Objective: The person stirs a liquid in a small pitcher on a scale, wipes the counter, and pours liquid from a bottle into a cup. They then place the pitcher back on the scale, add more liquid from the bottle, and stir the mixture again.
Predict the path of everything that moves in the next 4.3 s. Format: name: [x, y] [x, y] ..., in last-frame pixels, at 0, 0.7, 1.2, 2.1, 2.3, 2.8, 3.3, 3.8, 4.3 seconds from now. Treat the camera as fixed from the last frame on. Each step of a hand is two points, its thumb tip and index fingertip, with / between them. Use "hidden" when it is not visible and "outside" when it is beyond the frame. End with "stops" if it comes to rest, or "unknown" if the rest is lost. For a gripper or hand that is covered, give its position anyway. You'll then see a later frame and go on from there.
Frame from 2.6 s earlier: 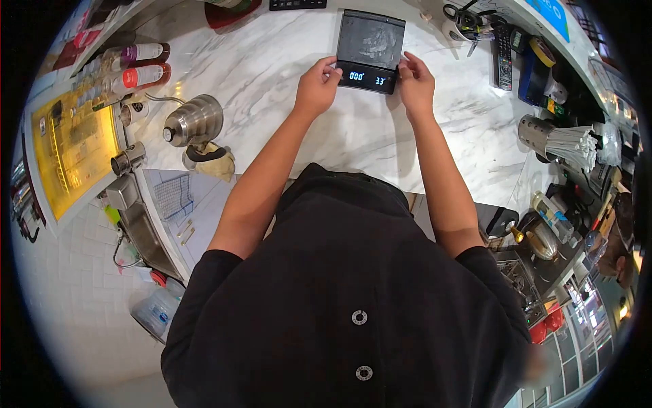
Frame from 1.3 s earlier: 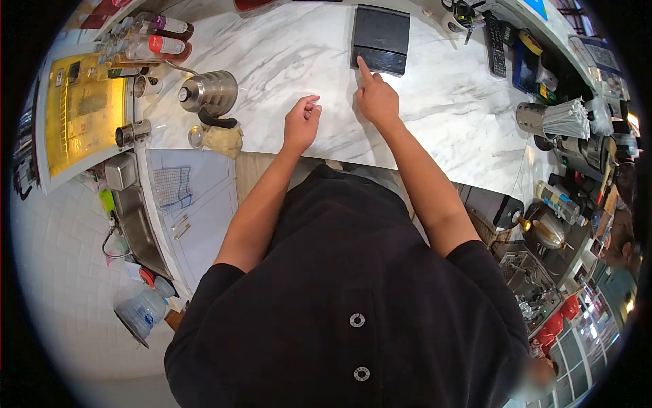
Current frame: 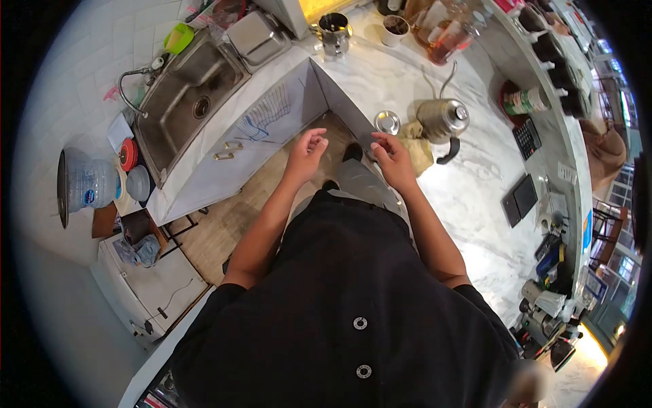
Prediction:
steel drip coffee filter: [333, 28] [333, 28] [337, 33] [262, 65] [242, 76] [228, 83] stops
small steel pitcher: [335, 45] [335, 45] [334, 45] [269, 81] [253, 91] [242, 99] [241, 100] [242, 93] [242, 93]
left hand: [326, 142]/[325, 132] [309, 36]/[302, 31] [313, 31]/[313, 33] [244, 79]/[245, 81] [229, 91]/[229, 92] [216, 100]/[218, 101] [218, 102]/[219, 101] [230, 135]/[231, 132] [339, 114]/[341, 108]
right hand: [373, 146]/[372, 136] [341, 57]/[343, 57] [340, 50]/[335, 58] [282, 77]/[285, 87] [265, 85]/[269, 93] [251, 92]/[255, 99] [249, 93]/[252, 98] [323, 100]/[328, 97] [387, 130]/[394, 125]

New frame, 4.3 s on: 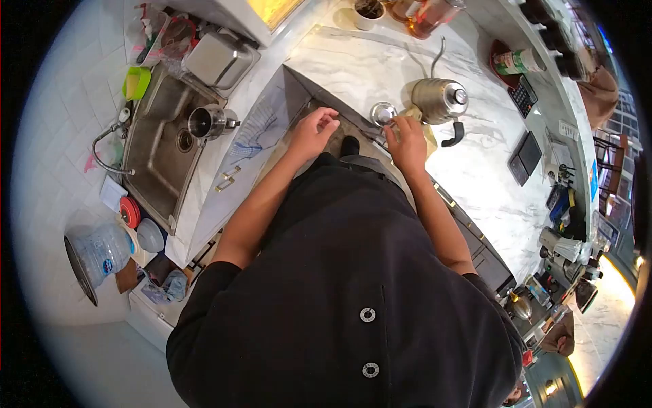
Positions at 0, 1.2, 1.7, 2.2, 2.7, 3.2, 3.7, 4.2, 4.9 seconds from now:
round steel lid: [383, 114] [360, 83] [255, 92] [240, 100] stops
left hand: [335, 124]/[334, 115] [297, 135]/[294, 129] [236, 160]/[234, 155] [230, 153]/[228, 148] [274, 119]/[273, 113] [322, 62]/[321, 57] [330, 48]/[329, 44] [328, 52]/[326, 48] [309, 72]/[307, 67]
right hand: [387, 129]/[393, 121] [369, 86]/[368, 78] [261, 88]/[265, 86] [248, 95]/[259, 94] [329, 58]/[330, 60] [384, 9]/[386, 12] outside outside outside

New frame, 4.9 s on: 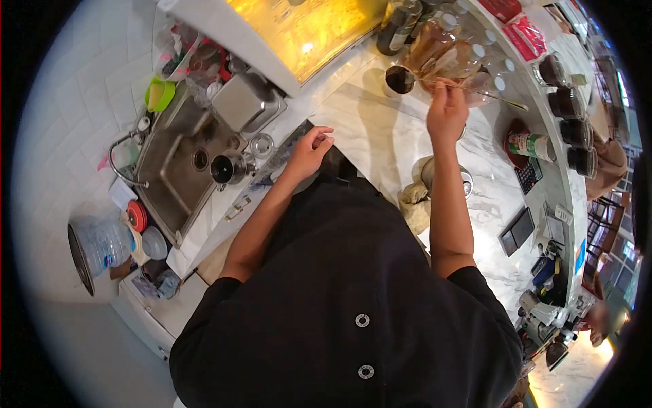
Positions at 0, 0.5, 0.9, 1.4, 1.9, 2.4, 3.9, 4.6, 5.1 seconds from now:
long metal bar spoon: [464, 89] [315, 130] [208, 167] [195, 182] [195, 182] [201, 179] [212, 168] [205, 171] [208, 173]
left hand: [331, 140]/[331, 133] [270, 181]/[272, 167] [220, 206]/[220, 199] [216, 190]/[216, 185] [220, 187]/[224, 185] stops
right hand: [437, 85]/[436, 81] [321, 121]/[319, 119] [223, 162]/[223, 159] [211, 173]/[204, 171] [215, 172]/[205, 170] [220, 170]/[209, 170] [224, 163]/[214, 165] [220, 165]/[211, 166] [220, 167]/[212, 168]

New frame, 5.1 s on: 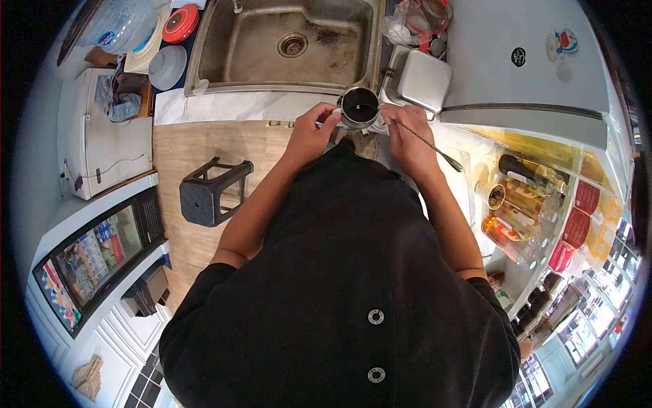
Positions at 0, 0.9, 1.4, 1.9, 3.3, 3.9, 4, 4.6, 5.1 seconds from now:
long metal bar spoon: [407, 129] [404, 129] [400, 120] [405, 118] [418, 117] [409, 125] [403, 123] [412, 118] [417, 122]
right hand: [387, 118]/[382, 109] [384, 119]/[379, 110] [381, 111]/[375, 104] [385, 110]/[380, 103] [414, 118]/[408, 112] [403, 127]/[398, 120] [398, 125]/[392, 118] [407, 122]/[403, 114] [411, 125]/[407, 118]

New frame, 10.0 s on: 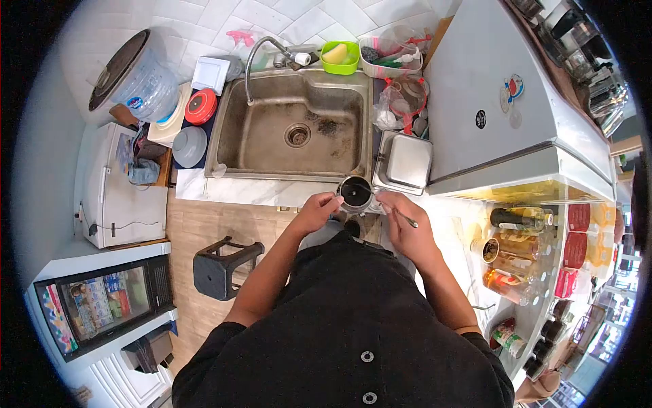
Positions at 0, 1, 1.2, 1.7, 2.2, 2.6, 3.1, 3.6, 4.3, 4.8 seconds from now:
steel drip coffee filter: [354, 192] [356, 193] [356, 191] [357, 192] [357, 192] [356, 193] [356, 193] [356, 192] [354, 180] [349, 156]
long metal bar spoon: [387, 205] [387, 217] [375, 220] [373, 218] [380, 214] [373, 215] [377, 215] [375, 220] [388, 221] [381, 179]
left hand: [341, 199]/[335, 211] [341, 200]/[335, 212] [342, 199]/[336, 212] [341, 199]/[336, 212] [341, 199]/[336, 211] [341, 199]/[336, 211] [341, 199]/[335, 211] [341, 198]/[333, 212] [337, 182]/[324, 195] [334, 155]/[321, 169]
right hand: [390, 209]/[382, 199] [383, 222]/[382, 208] [374, 222]/[372, 208] [373, 221]/[367, 206] [376, 217]/[375, 203] [371, 219]/[368, 201] [376, 220]/[372, 202] [373, 219]/[370, 206] [378, 216]/[377, 206] [372, 178]/[377, 182]

